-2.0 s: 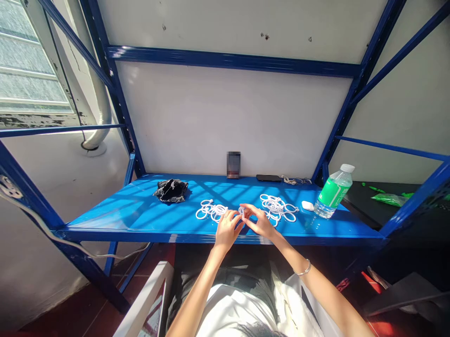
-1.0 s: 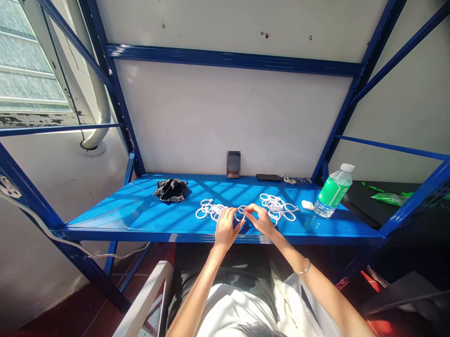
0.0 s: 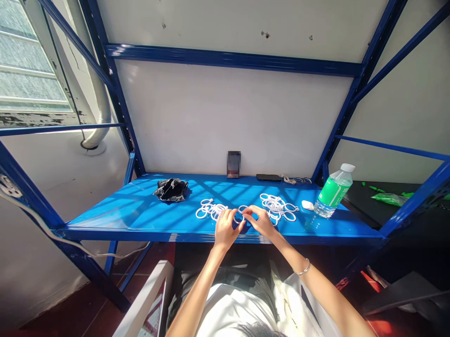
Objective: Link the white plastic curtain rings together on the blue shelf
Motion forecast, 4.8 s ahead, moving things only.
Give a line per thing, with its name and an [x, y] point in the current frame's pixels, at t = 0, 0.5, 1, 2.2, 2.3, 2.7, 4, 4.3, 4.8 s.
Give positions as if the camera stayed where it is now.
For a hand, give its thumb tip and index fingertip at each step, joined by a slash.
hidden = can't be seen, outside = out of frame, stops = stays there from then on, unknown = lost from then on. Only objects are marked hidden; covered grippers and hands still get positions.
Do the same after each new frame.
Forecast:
white plastic curtain ring: [243, 210] [243, 209] [240, 211] [238, 216] [238, 217] [238, 218] [235, 215] hidden hidden
white plastic curtain ring: hidden hidden hidden hidden hidden hidden hidden [271, 194] [241, 209]
left hand: [242, 219]/[238, 210] [233, 214]/[230, 202] [238, 216]/[235, 205] [242, 218]/[237, 207] [243, 219]/[237, 208] [244, 220]/[238, 211] [237, 217]/[237, 209] [237, 217]/[237, 210] [240, 219]/[241, 213]
right hand: [244, 213]/[242, 214] [249, 214]/[242, 208] [247, 212]/[239, 207] [245, 215]/[239, 212] [245, 215]/[239, 212] [245, 215]/[242, 218] [271, 203]/[269, 200] [271, 199]/[268, 200] [245, 217]/[241, 218]

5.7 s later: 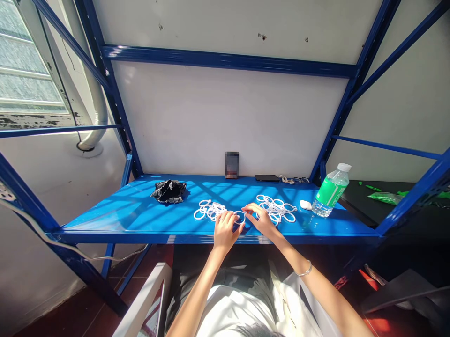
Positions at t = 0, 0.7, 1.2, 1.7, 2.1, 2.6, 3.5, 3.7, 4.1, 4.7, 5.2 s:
white plastic curtain ring: hidden hidden hidden hidden [261, 197] [261, 197] [258, 199] [253, 201] [245, 206] [241, 207] [239, 211]
left hand: [242, 221]/[238, 218] [241, 221]/[237, 212] [242, 223]/[238, 214] [242, 224]/[239, 215] [241, 223]/[239, 214] [238, 218]/[233, 209] [233, 216]/[231, 206] [234, 217]/[231, 207] [237, 219]/[233, 206] [237, 213]/[238, 203] [239, 215]/[239, 216]
right hand: [245, 213]/[241, 211] [244, 214]/[241, 215] [245, 216]/[243, 216] [245, 216]/[244, 218] [246, 216]/[244, 219] [249, 208]/[247, 203] [253, 206]/[253, 205] [252, 208]/[248, 208] [247, 212]/[242, 213] [246, 215]/[239, 215] [248, 214]/[242, 211]

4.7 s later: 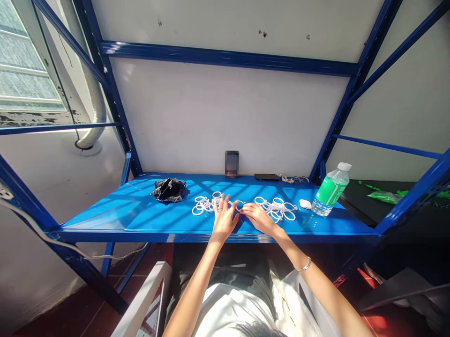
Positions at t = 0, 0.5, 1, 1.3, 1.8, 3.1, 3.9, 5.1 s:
white plastic curtain ring: hidden hidden hidden hidden hidden hidden [245, 202] [240, 212]
left hand: [237, 212]/[237, 202] [239, 214]/[239, 215] [240, 216]/[241, 212] [243, 218]/[243, 210] [243, 217]/[242, 209] [242, 214]/[238, 206] [231, 209]/[231, 198] [236, 214]/[240, 213]
right hand: [245, 214]/[238, 214] [248, 213]/[241, 210] [245, 214]/[243, 214] [247, 210]/[244, 212] [246, 212]/[244, 211] [248, 209]/[246, 206] [248, 210]/[243, 211] [246, 215]/[241, 208]

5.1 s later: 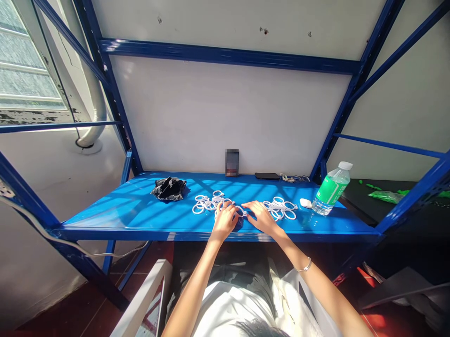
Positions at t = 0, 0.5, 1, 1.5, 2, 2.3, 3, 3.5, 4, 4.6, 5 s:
white plastic curtain ring: [240, 211] [239, 210] [240, 210] [240, 212] [240, 213] [240, 213] [229, 210] hidden hidden hidden hidden
white plastic curtain ring: hidden hidden hidden hidden hidden hidden hidden [250, 208] [243, 210] [242, 210] [240, 207]
left hand: [236, 213]/[240, 212] [240, 215]/[240, 209] [243, 215]/[241, 202] [244, 217]/[242, 207] [243, 218]/[242, 208] [243, 218]/[242, 209] [230, 208]/[228, 199] [233, 209]/[233, 201] [243, 214]/[242, 209] [240, 210]/[239, 214] [239, 208]/[238, 213]
right hand: [247, 213]/[241, 207] [245, 213]/[243, 211] [246, 211]/[244, 211] [247, 212]/[244, 214] [247, 212]/[245, 216] [247, 212]/[245, 216] [259, 205]/[258, 199] [255, 206]/[247, 201] [247, 215]/[241, 204] [245, 217]/[241, 204] [244, 211]/[244, 209]

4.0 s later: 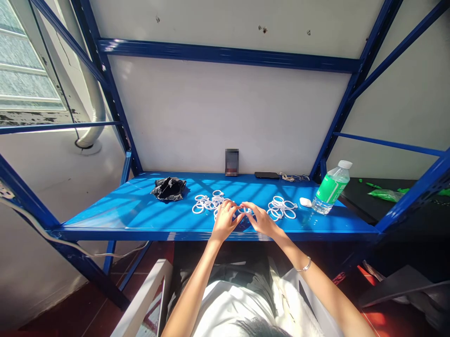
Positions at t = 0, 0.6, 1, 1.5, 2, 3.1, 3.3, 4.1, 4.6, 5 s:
white plastic curtain ring: [243, 210] [242, 209] [240, 207] [238, 209] [238, 210] [237, 211] [237, 211] [229, 210] hidden hidden
left hand: [243, 213]/[242, 209] [240, 209]/[239, 214] [239, 208]/[238, 213] [240, 210]/[239, 207] [241, 215]/[241, 204] [244, 217]/[241, 208] [244, 218]/[241, 209] [232, 208]/[229, 200] [243, 214]/[239, 201] [243, 215]/[241, 204]
right hand: [247, 215]/[241, 203] [245, 216]/[240, 203] [244, 211]/[244, 208] [245, 210]/[245, 211] [245, 211]/[244, 212] [247, 213]/[243, 213] [247, 213]/[243, 215] [249, 209]/[246, 209] [248, 210]/[241, 206] [247, 212]/[241, 208]

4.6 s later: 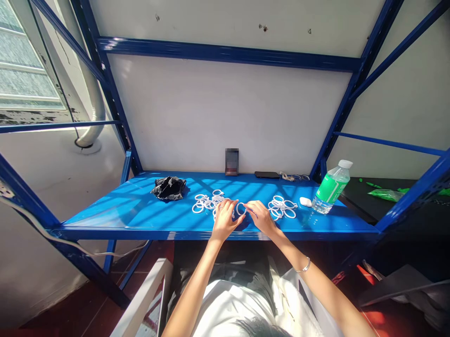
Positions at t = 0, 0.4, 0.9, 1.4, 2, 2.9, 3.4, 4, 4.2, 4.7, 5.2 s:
white plastic curtain ring: [240, 209] [239, 210] [239, 213] [239, 215] [229, 209] hidden hidden hidden hidden hidden hidden
left hand: [243, 214]/[239, 201] [242, 215]/[241, 203] [243, 216]/[240, 208] [243, 217]/[241, 211] [231, 208]/[228, 199] [241, 215]/[239, 204] [242, 216]/[242, 204] [242, 217]/[242, 207] [243, 217]/[242, 208] [241, 215]/[240, 207] [234, 210]/[233, 200]
right hand: [248, 210]/[241, 206] [247, 211]/[241, 207] [247, 211]/[243, 213] [247, 212]/[245, 217] [253, 214]/[246, 206] [247, 212]/[239, 211] [245, 214]/[242, 214] [245, 215]/[242, 214] [246, 214]/[243, 215] [246, 212]/[241, 210] [254, 206]/[256, 197]

